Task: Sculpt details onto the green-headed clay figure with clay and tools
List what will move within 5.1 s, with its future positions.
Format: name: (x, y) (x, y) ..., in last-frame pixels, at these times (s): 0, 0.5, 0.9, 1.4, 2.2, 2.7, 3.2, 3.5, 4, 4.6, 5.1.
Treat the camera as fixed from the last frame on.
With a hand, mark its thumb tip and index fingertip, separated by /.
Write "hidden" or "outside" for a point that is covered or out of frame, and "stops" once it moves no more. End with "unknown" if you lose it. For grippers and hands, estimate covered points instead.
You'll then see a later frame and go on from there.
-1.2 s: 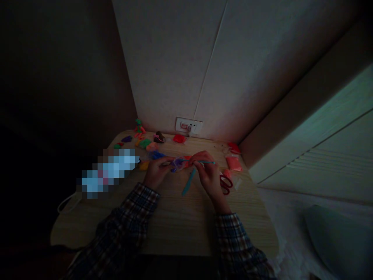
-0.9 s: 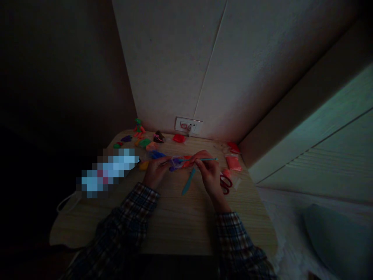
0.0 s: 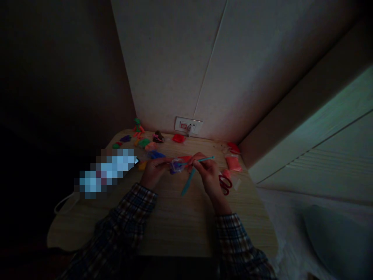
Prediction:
thin teal sculpting tool: (197, 160) (195, 162) (187, 162) (185, 162) (183, 163) (185, 161) (189, 158) (197, 154) (204, 152) (197, 162) (194, 166)
plastic bag of purple clay: (176, 166) (173, 163) (171, 159) (169, 158) (172, 161) (173, 160) (172, 161) (172, 161) (166, 159) (167, 160) (170, 163)
small purple clay piece: hidden hidden hidden hidden hidden hidden (179, 148) (189, 146) (191, 160) (193, 172) (192, 173)
left hand: (176, 163)/(176, 163) (173, 160)/(172, 158) (167, 154)/(167, 153) (175, 162)/(172, 150) (172, 157)/(174, 158) (173, 157)/(173, 158) (172, 158)/(174, 152) (174, 161)/(174, 155) (170, 160)/(169, 152) (168, 162)/(172, 156) (166, 168)/(176, 159)
right hand: (193, 159)/(189, 169) (190, 162)/(187, 165) (187, 162)/(184, 162) (185, 164)/(180, 164) (184, 165)/(178, 164) (186, 165)/(181, 163) (191, 163)/(184, 162) (199, 160)/(192, 162) (205, 158)/(196, 162) (196, 171)/(196, 170) (195, 175)/(193, 172)

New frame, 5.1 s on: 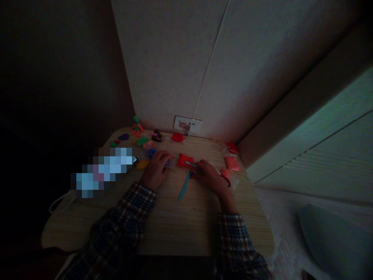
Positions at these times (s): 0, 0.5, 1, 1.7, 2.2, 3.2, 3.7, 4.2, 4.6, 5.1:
thin teal sculpting tool: (192, 165) (201, 157) (210, 154) (208, 154) (193, 163) (179, 162) (166, 172) (192, 159) (195, 159) (196, 156)
plastic bag of purple clay: (168, 163) (171, 163) hidden hidden hidden (165, 162) (167, 159) (175, 158) (173, 161) (175, 161)
small purple clay piece: (191, 173) (193, 166) (198, 158) (195, 158) (183, 156) (158, 153) hidden hidden hidden hidden
left hand: (165, 167)/(175, 159) (175, 174)/(183, 169) (183, 174)/(187, 173) (183, 170)/(185, 164) (184, 169)/(183, 162) (159, 150)/(155, 148) (155, 148)/(155, 147) unknown
right hand: (193, 174)/(191, 172) (196, 164)/(199, 165) (200, 158)/(202, 160) (197, 158)/(199, 158) (183, 164)/(180, 168) (175, 167)/(174, 164) (169, 172)/(164, 162) (184, 159)/(181, 164) (182, 161)/(184, 162) (183, 160)/(185, 161)

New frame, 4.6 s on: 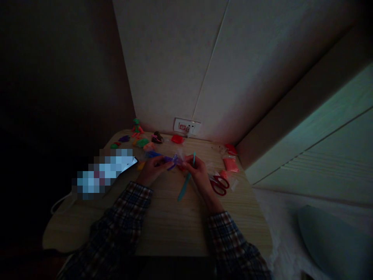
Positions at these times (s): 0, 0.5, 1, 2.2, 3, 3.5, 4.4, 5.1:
thin teal sculpting tool: (194, 160) (196, 158) (194, 160) (198, 160) (196, 160) (195, 160) (195, 152) (177, 161)
left hand: (173, 163)/(170, 166) (175, 165)/(171, 166) (175, 166)/(171, 166) stops
right hand: (181, 163)/(184, 163) (183, 162)/(185, 162) (183, 161)/(184, 164) (185, 161)/(185, 162) (183, 162)/(184, 165) (183, 161)/(184, 162) (195, 157)/(187, 155) (181, 165)/(176, 165)

